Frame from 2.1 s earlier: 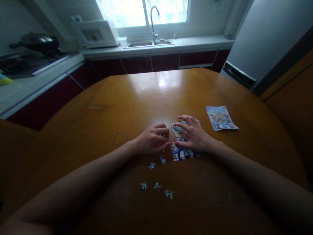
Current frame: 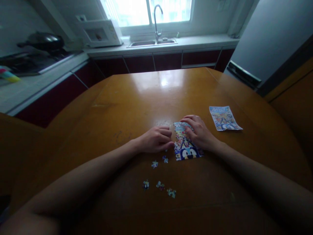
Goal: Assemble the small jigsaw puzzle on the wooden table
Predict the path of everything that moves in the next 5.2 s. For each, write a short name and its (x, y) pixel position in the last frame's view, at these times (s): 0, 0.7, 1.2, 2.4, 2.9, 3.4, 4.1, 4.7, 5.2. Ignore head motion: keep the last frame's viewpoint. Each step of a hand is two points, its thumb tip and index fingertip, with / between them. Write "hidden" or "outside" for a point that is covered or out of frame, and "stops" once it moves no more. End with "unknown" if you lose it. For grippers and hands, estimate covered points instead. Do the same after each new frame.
left hand: (174, 144)/(167, 148) (172, 138)/(162, 144) (173, 143)/(169, 148) (171, 140)/(171, 144) (172, 140)/(170, 146) (173, 138)/(166, 145) (173, 141)/(172, 147) (174, 143)/(175, 147) (174, 141)/(164, 146)

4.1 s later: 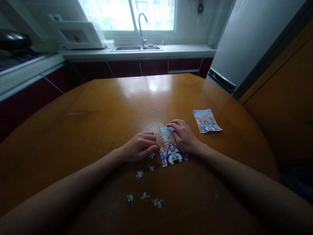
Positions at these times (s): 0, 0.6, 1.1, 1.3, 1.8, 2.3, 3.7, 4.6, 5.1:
multicolored jigsaw piece: (146, 196) (146, 196) (146, 196) (146, 196) (146, 196) hidden (163, 145) (161, 147) (161, 148)
left hand: (158, 148)/(157, 154) (159, 150)/(161, 154) (159, 148)/(150, 154) (156, 138)/(149, 147) (146, 191)/(148, 199) (151, 199)/(154, 203) (163, 145)/(164, 146) (162, 147)/(158, 154) (157, 143)/(151, 152)
right hand: (173, 131)/(166, 128) (174, 132)/(166, 128) (174, 132)/(167, 129) (173, 132)/(167, 129) (173, 132)/(167, 129) (171, 132)/(167, 128) (170, 132)/(166, 128) (171, 131)/(166, 128) (174, 137)/(166, 140)

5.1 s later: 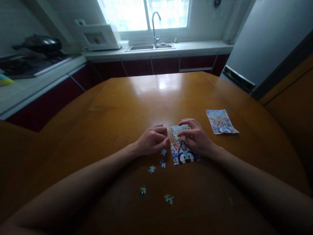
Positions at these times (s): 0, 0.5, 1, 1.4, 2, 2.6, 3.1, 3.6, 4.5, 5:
dark blue and green jigsaw piece: (143, 191) (143, 191) (143, 191) (143, 191) (143, 191) (143, 191) hidden hidden (172, 144) (170, 136)
left hand: (169, 140)/(163, 148) (171, 145)/(165, 151) (170, 141)/(166, 146) (172, 147)/(166, 153) (170, 140)/(160, 148) (150, 188)/(153, 186) (153, 184)/(155, 189) (161, 174)/(160, 175) (173, 145)/(175, 145) (171, 135)/(170, 135)
right hand: (186, 136)/(178, 138) (184, 141)/(175, 148) (184, 139)/(175, 145) (187, 135)/(177, 138) (190, 127)/(183, 130) stops

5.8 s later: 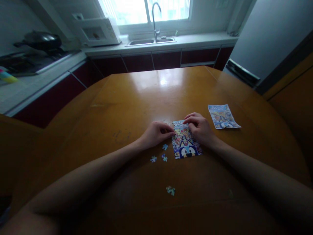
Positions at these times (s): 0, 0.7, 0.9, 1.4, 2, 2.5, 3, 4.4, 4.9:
greenish jigsaw piece: (171, 191) (171, 191) (171, 191) (171, 191) (171, 191) (169, 194) hidden (177, 133) (173, 132)
left hand: (176, 134)/(175, 134) (171, 127)/(172, 133) (171, 131)/(172, 137) (174, 137)/(165, 144) (173, 135)/(168, 143) (172, 133)/(173, 139) (170, 129)/(172, 135) (174, 137)/(176, 135) (171, 132)/(172, 131)
right hand: (190, 123)/(184, 126) (190, 123)/(184, 125) (190, 123)/(184, 125) (190, 123)/(184, 124) (174, 192)/(176, 189) (171, 195)/(172, 192) (173, 199)/(173, 198) (178, 135)/(177, 134) (190, 121)/(186, 123)

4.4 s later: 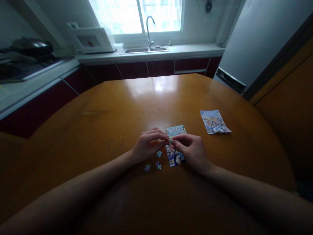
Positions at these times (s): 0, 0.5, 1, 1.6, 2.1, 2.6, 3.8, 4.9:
left hand: (168, 144)/(169, 142) (166, 138)/(167, 137) (167, 139)/(168, 139) (168, 140)/(168, 140) (168, 142)/(171, 142) (166, 139)/(161, 148) (168, 146)/(164, 151) (162, 134)/(163, 141)
right hand: (172, 142)/(171, 141) (184, 128)/(180, 129) (181, 129)/(177, 131) (180, 131)/(177, 132) (181, 131)/(176, 132) (182, 133)/(175, 135) (172, 144)/(168, 144) (161, 167)/(159, 168)

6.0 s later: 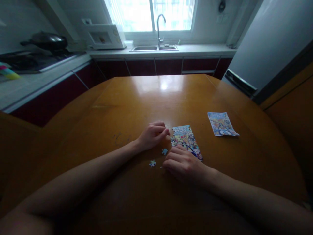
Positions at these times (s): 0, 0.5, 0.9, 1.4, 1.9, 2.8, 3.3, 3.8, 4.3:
blue and purple jigsaw piece: (162, 168) (173, 140) (174, 140) (172, 133) stops
light blue jigsaw piece: (153, 163) (153, 163) (153, 163) (153, 163) (153, 163) (152, 164) (155, 173) (160, 178) hidden
left hand: (169, 130)/(170, 137) (173, 140)/(174, 141) (173, 142)/(174, 143) (170, 134)/(171, 133) (170, 133)/(171, 132) (170, 132)/(170, 133) (170, 128)/(170, 131) (170, 133)/(170, 133) (170, 133)/(171, 133)
right hand: (167, 166)/(166, 170) (177, 141)/(175, 143) (178, 141)/(176, 143) (181, 138)/(178, 139) (169, 157)/(164, 153) (159, 183)/(152, 170) (160, 178)/(158, 176) (161, 178)/(162, 176) (166, 165)/(162, 167)

